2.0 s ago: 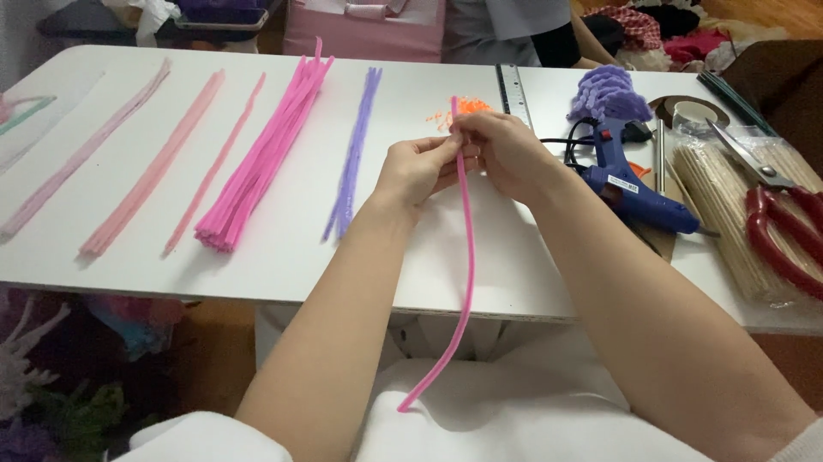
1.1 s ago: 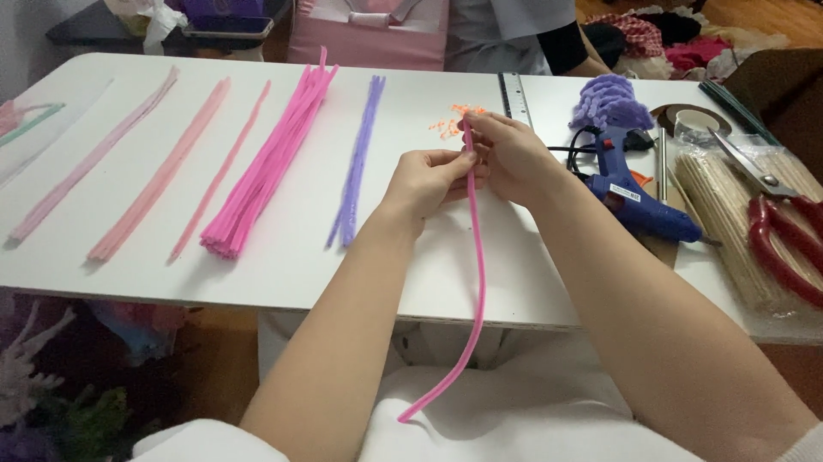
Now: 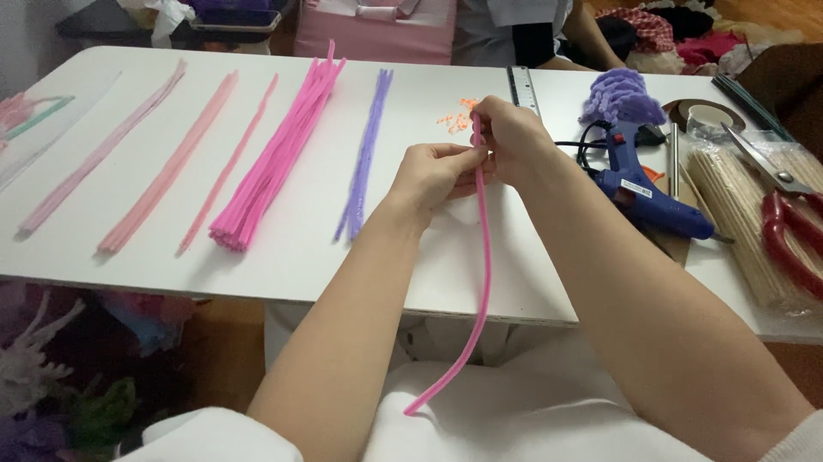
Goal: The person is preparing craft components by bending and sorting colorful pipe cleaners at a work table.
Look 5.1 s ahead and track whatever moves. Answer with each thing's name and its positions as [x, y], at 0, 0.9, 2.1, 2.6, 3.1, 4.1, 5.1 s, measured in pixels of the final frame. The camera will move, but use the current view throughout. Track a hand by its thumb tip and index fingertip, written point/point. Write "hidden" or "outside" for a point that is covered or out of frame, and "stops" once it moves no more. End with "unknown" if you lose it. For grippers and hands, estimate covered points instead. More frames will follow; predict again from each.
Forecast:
hot pink pipe cleaner: [487, 272] [302, 120] hidden hidden hidden hidden hidden
bundle of hot pink pipe cleaners: [278, 154] [278, 154] [266, 139] [289, 118] [300, 118] [306, 125] [265, 179]
left hand: [495, 144]/[487, 155] [322, 71]/[327, 84] [254, 200]/[248, 164] [294, 181]/[218, 128] [276, 215]/[254, 150] [284, 186]/[249, 155] outside
right hand: [476, 115]/[473, 125] [300, 137]/[304, 145] [270, 143]/[267, 150] [304, 66]/[319, 81] [326, 72]/[328, 76] [326, 46]/[335, 52] [264, 116]/[232, 107]

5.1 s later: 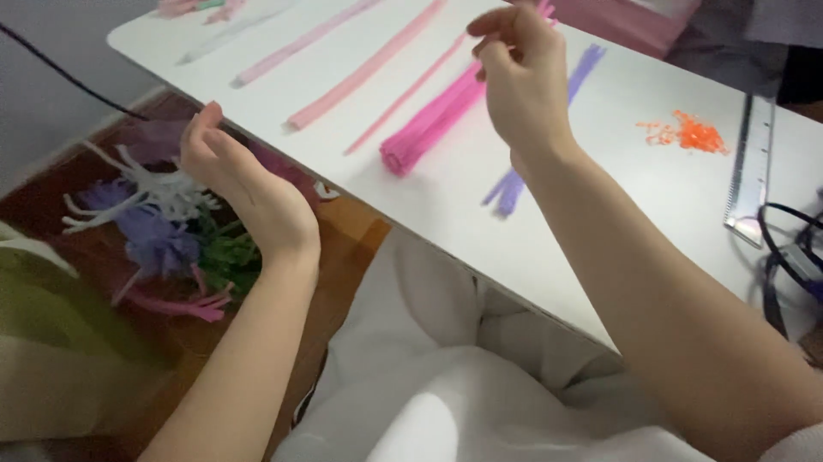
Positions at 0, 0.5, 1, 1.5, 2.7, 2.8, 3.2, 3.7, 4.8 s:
hot pink pipe cleaner: hidden hidden hidden hidden [241, 289] [255, 290] [367, 351] [482, 248] outside
left hand: [212, 143]/[220, 111] [228, 179]/[212, 155] [173, 322]/[145, 323] [205, 289]/[222, 292] [229, 348]/[255, 348] [219, 363]/[243, 375] [177, 333]/[156, 365] [389, 169]/[394, 140] [678, 172]/[669, 166]
right hand: [486, 55]/[462, 35] [343, 194]/[316, 184] [290, 336]/[300, 301] [220, 320]/[229, 304] [303, 288]/[322, 295] [321, 295]/[341, 302] [463, 254]/[468, 275] [643, 136]/[642, 150] [757, 128]/[701, 157]

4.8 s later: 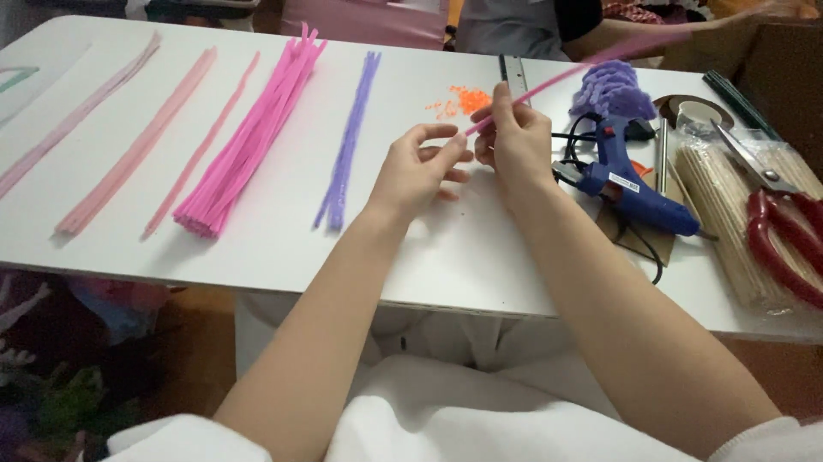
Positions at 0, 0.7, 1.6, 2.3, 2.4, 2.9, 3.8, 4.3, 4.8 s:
hot pink pipe cleaner: [572, 72] [566, 75] [596, 101] [600, 82] [605, 95] [575, 108] [557, 99] [535, 99] [568, 103]
left hand: [461, 135]/[458, 132] [437, 146]/[440, 145] [421, 142]/[425, 133] [430, 143]/[437, 140] [431, 144]/[437, 143] [414, 138]/[428, 134] [464, 132]/[452, 118] [460, 136]/[452, 123] [456, 136]/[447, 124]
right hand: [498, 81]/[475, 116] [444, 119]/[441, 135] [448, 111]/[454, 138] [448, 121]/[449, 143] [446, 121]/[447, 146] [461, 111]/[462, 130] [461, 111]/[458, 126] [471, 109]/[463, 123] [464, 115]/[462, 128]

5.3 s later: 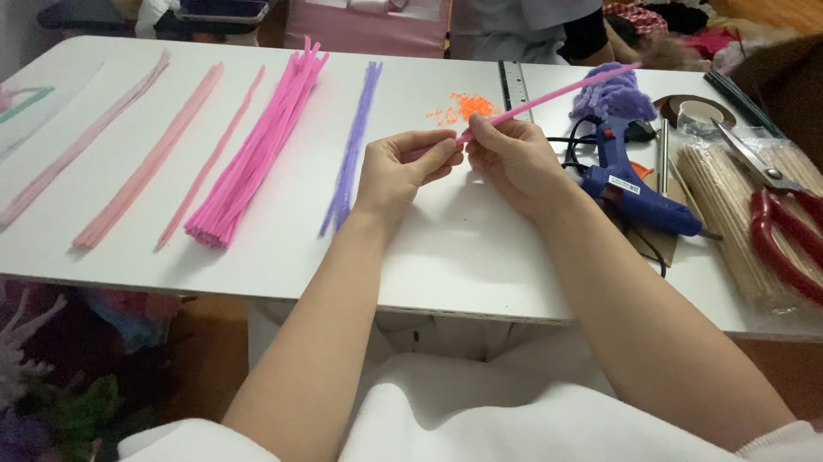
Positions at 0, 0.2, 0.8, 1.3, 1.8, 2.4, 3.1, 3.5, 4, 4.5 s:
hot pink pipe cleaner: [534, 103] [583, 96] [563, 106] [558, 93] [530, 86] [496, 114] [496, 118] [492, 113] [513, 98] [482, 126]
left hand: [458, 142]/[454, 132] [424, 108]/[441, 118] [444, 132]/[445, 130] [402, 96]/[438, 123] [453, 143]/[456, 152] [478, 136]/[492, 157] [474, 148]/[475, 168] [460, 155]/[464, 182] [458, 152]/[470, 170] [408, 101]/[476, 161]
right hand: [468, 117]/[462, 132] [469, 115]/[464, 129] [468, 111]/[465, 128] [466, 116]/[462, 131] [502, 84]/[477, 113] [511, 85]/[474, 112] [513, 89]/[496, 103] [502, 90]/[485, 104] [510, 90]/[489, 101] [491, 97]/[471, 111]

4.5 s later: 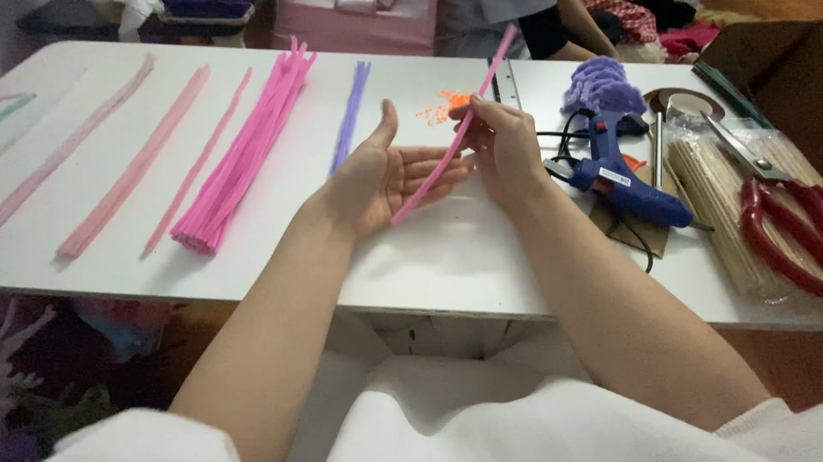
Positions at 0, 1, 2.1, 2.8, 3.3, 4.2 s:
hot pink pipe cleaner: [464, 126] [468, 116] [467, 126] [464, 127] [395, 37] [365, 50]
left hand: [388, 103]/[458, 161] [437, 124]/[449, 165] [463, 115]/[480, 135] [466, 117]/[475, 133] [384, 17]/[385, 16] [374, 52]/[382, 55]
right hand: [472, 97]/[452, 112] [475, 93]/[453, 106] [468, 107]/[457, 115] [463, 101]/[453, 116] [439, 118]/[432, 118] [432, 136]/[433, 121]

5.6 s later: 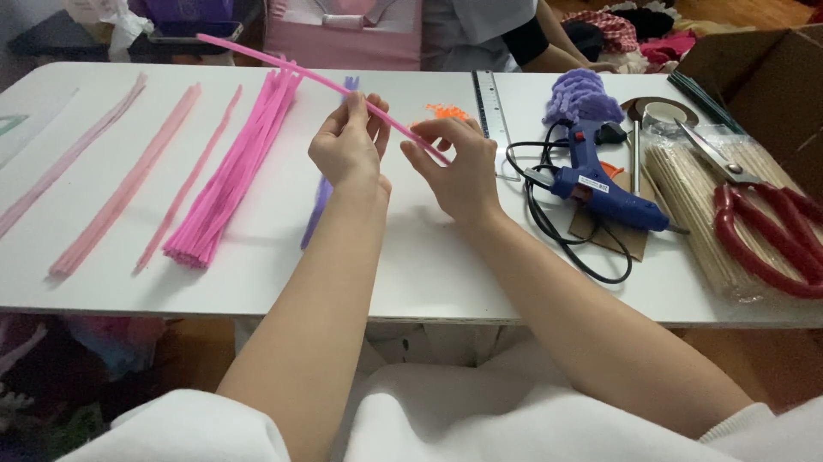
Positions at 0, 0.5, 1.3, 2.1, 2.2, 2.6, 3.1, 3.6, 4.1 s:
bundle of hot pink pipe cleaners: [237, 167] [237, 167] [237, 167] [237, 167] [237, 167] [237, 167] [237, 167] [218, 163] [237, 140]
hot pink pipe cleaner: [332, 85] [330, 82] [351, 103] [291, 104] [286, 94] [188, 117] [226, 111] [224, 130] hidden
left hand: [356, 92]/[359, 95] [357, 91]/[359, 95] [350, 102]/[356, 128] [259, 165]/[253, 143] [247, 158]/[249, 147] [187, 125]/[212, 140] [72, 141]/[143, 152] [64, 182]/[165, 166] [206, 188]/[193, 172]
right hand: [401, 143]/[412, 131] [410, 139]/[412, 140] [447, 78]/[437, 80] [361, 20]/[342, 26] [354, 15]/[345, 15] [252, 40]/[263, 60] [205, 113]/[216, 132] [213, 140]/[228, 145] [214, 152]/[252, 121]

